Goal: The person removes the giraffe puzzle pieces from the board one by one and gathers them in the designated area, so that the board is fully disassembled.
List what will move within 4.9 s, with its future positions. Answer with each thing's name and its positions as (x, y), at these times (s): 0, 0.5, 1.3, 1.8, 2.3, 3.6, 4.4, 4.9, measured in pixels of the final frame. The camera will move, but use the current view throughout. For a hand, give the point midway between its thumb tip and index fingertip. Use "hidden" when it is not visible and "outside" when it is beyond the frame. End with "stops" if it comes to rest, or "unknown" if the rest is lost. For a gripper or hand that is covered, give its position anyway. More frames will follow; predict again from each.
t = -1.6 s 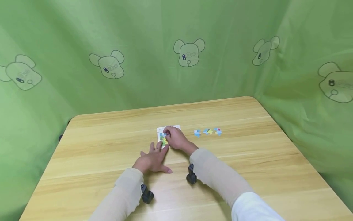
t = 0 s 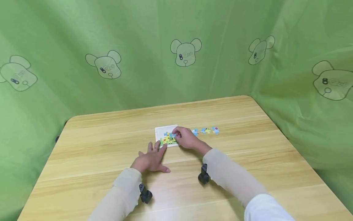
blue, green and yellow puzzle piece: (174, 136) (181, 138) (196, 142) (199, 143) stops
thin wooden toothpick: hidden (183, 135) (200, 138) (201, 141) (200, 140) hidden hidden hidden
right hand: (182, 136) (190, 136) (206, 140) (207, 142) (206, 141) (176, 134) stops

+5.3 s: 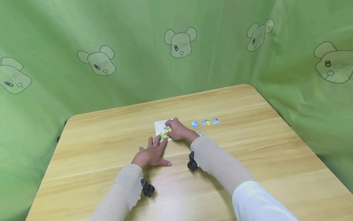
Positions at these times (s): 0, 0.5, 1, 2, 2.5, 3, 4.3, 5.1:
yellow giraffe-pattern puzzle piece: (167, 130) (167, 129) (168, 128) (172, 126) (183, 126) (194, 126) (209, 132) (208, 132)
thin wooden toothpick: hidden hidden hidden hidden (188, 123) (199, 124) (213, 130) (213, 130)
right hand: (175, 129) (175, 128) (175, 128) (180, 124) (191, 123) (203, 123) (218, 130) (219, 130)

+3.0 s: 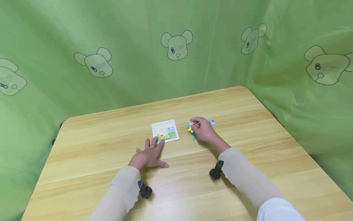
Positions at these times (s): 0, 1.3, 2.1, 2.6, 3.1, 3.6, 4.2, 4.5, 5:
yellow giraffe-pattern puzzle piece: (190, 127) (206, 133) (205, 133) (205, 134) hidden hidden (205, 134) stops
thin wooden toothpick: (196, 125) (209, 131) (210, 131) (207, 129) (204, 127) (190, 127) (176, 128) (174, 129) hidden
right hand: (199, 124) (214, 131) (215, 130) (216, 132) (209, 128) (195, 127) (182, 130) stops

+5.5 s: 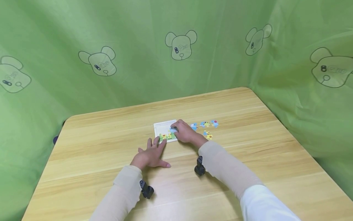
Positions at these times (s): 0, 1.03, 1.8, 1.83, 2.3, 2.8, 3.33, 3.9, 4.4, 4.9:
light blue puzzle piece: (173, 131) (173, 131) (173, 130) (173, 130) (173, 130) (172, 130) (172, 130) (178, 128) (186, 125) (197, 123)
right hand: (182, 129) (181, 129) (181, 128) (181, 128) (182, 128) (182, 129) (183, 129) (187, 126) (196, 124) (205, 121)

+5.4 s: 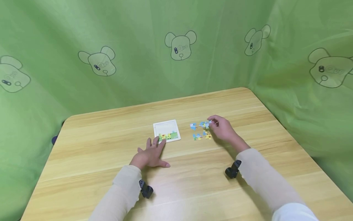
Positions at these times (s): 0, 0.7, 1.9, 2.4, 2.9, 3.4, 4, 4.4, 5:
light blue puzzle piece: (208, 124) (217, 131) stops
thin wooden toothpick: hidden hidden hidden (213, 124) (207, 127) (193, 127) (170, 131) (161, 134) (159, 135)
right hand: (217, 121) (226, 128) (224, 128) (218, 125) (210, 125) (196, 127) (177, 131) (170, 134) (167, 135)

